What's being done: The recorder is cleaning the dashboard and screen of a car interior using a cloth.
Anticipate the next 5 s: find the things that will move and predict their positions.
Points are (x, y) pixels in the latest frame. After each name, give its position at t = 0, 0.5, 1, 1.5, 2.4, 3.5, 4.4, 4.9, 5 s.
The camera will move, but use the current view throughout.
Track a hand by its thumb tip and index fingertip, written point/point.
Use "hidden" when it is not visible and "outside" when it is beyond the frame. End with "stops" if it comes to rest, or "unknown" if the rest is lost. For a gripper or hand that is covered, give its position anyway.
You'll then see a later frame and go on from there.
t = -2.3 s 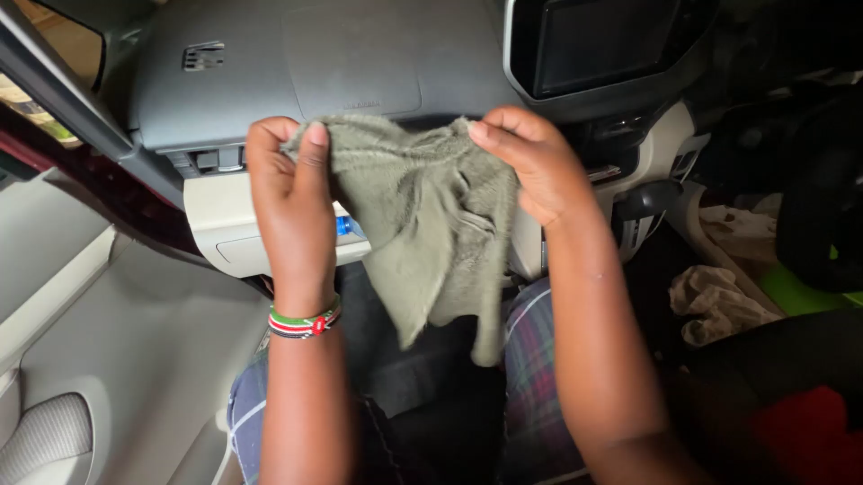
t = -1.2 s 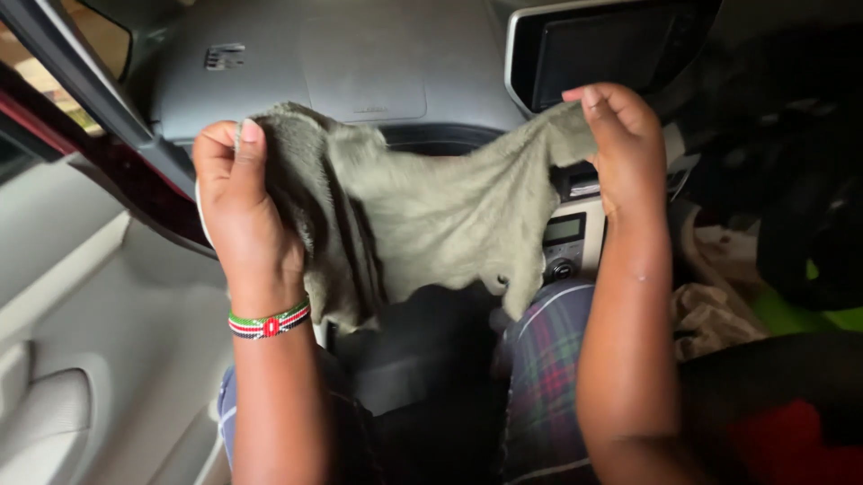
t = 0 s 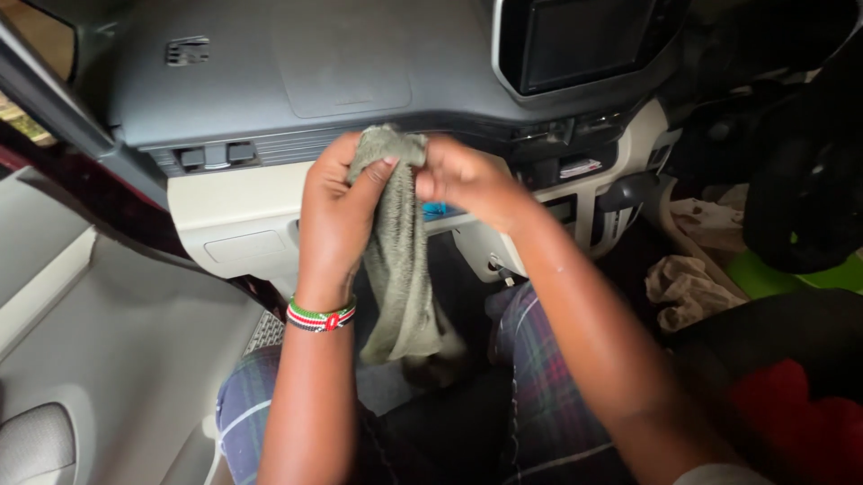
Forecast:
olive green cloth: (399, 249) (397, 261) (380, 235) (334, 234) (385, 227) (369, 167) (355, 87) (364, 105) (369, 116)
left hand: (392, 157)/(398, 145) (382, 168)/(384, 153) (297, 138)/(304, 115) (141, 151)/(141, 120) (141, 157)/(141, 148) (85, 96)/(103, 91) outside outside outside
right hand: (423, 183)/(403, 156) (423, 195)/(427, 190) (418, 252)/(407, 226) (484, 191)/(478, 177) (585, 79)/(573, 55) (558, 39)/(554, 18) unknown

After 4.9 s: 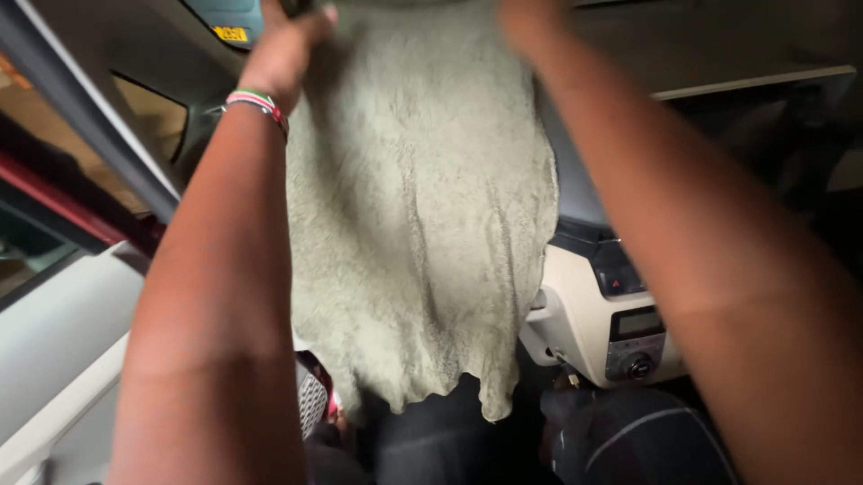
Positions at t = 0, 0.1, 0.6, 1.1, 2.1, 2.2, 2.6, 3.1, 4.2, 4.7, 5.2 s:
olive green cloth: (415, 209) (420, 219) (414, 217) (418, 221) (403, 226) (408, 228) (409, 221) (440, 242) (440, 242) (403, 315) (411, 328)
left hand: (328, 17)/outside (351, 59)/(295, 20) (322, 90)/(299, 56) (368, 89)/(353, 82) (390, 156)/(356, 114) (396, 164)/(359, 119) (429, 231)/(389, 174) (425, 295)/(379, 244) (310, 417)/(311, 412) (324, 398)/(316, 391) (321, 387)/(310, 376)

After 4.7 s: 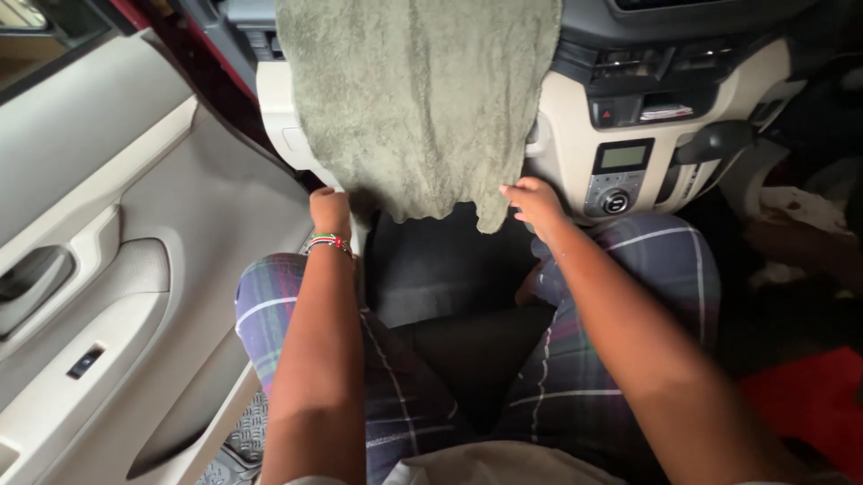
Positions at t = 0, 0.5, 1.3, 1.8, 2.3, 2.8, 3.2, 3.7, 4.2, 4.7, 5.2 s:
olive green cloth: (421, 81) (426, 82) (442, 81) (448, 90) (450, 90) (445, 91) (452, 65) outside outside outside outside
left hand: (343, 190)/(336, 184) (341, 175)/(332, 167) (377, 217)/(371, 209) (336, 200)/(340, 195) (309, 179)/(299, 179) (297, 164)/(284, 157) (254, 162)/(276, 129) (238, 25)/outside outside outside (272, 4)/(292, 7)
right hand: (502, 188)/(504, 188) (521, 185)/(513, 184) (545, 175)/(521, 174) (529, 183)/(529, 177) (560, 162)/(576, 157) (578, 144)/(588, 138) (576, 155)/(575, 125) (629, 64)/(637, 24) outside (654, 16)/(645, 15) (617, 27)/(608, 11)

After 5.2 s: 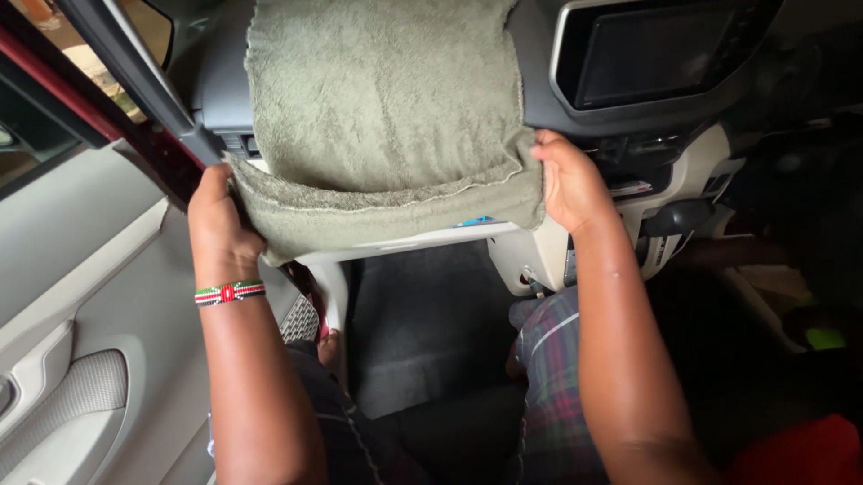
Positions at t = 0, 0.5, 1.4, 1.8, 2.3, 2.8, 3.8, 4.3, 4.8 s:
olive green cloth: (387, 135) (380, 141) (372, 134) (368, 136) (373, 126) (376, 123) (395, 150) (395, 167) (397, 167)
left hand: (223, 164)/(243, 163) (184, 149)/(190, 165) (195, 159)/(207, 163) (194, 173)/(211, 168) (206, 166)/(230, 135) (245, 138)/(250, 88) (272, 143)/(282, 101) (273, 138)/(268, 132) unknown
right hand: (537, 150)/(527, 138) (545, 124)/(527, 124) (539, 132)/(540, 135) (537, 125)/(539, 136) (536, 107)/(531, 112) (472, 132)/(482, 98) (363, 278)/(363, 258) (357, 261)/(367, 231) (359, 245)/(367, 227)

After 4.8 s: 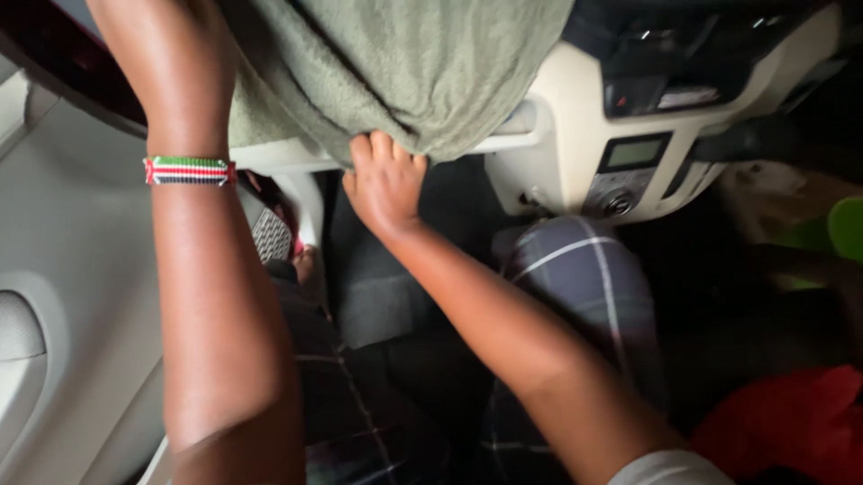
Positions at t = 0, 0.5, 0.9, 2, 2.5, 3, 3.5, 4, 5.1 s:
olive green cloth: (398, 61) (394, 34) (356, 27) (364, 4) (365, 1) (355, 0) (370, 24) (366, 29) (363, 38)
right hand: (347, 172)/(359, 150) (402, 174)/(404, 158) (556, 76)/(562, 75) (634, 3)/outside outside (641, 8)/outside (597, 65)/(580, 11) (553, 45)/(580, 22) (563, 26)/(559, 32)

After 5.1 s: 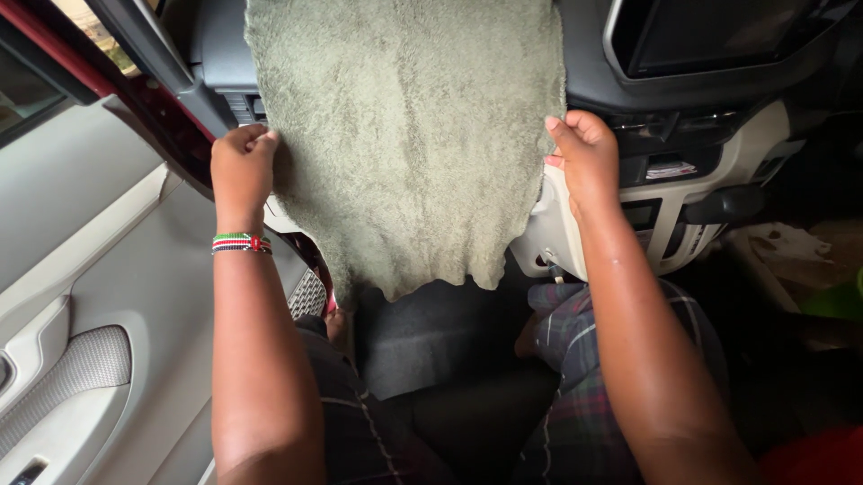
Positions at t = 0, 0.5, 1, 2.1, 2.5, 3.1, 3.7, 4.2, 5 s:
olive green cloth: (405, 128) (405, 120) (405, 120) (355, 186) (363, 155) (410, 148) (437, 0) (424, 15) (425, 17)
left hand: (271, 133)/(267, 130) (268, 131)/(264, 135) (201, 108)/(186, 107) outside (13, 33)/(11, 11) outside outside outside outside
right hand: (552, 120)/(550, 124) (556, 124)/(553, 127) (610, 97)/(606, 97) outside outside outside outside outside outside

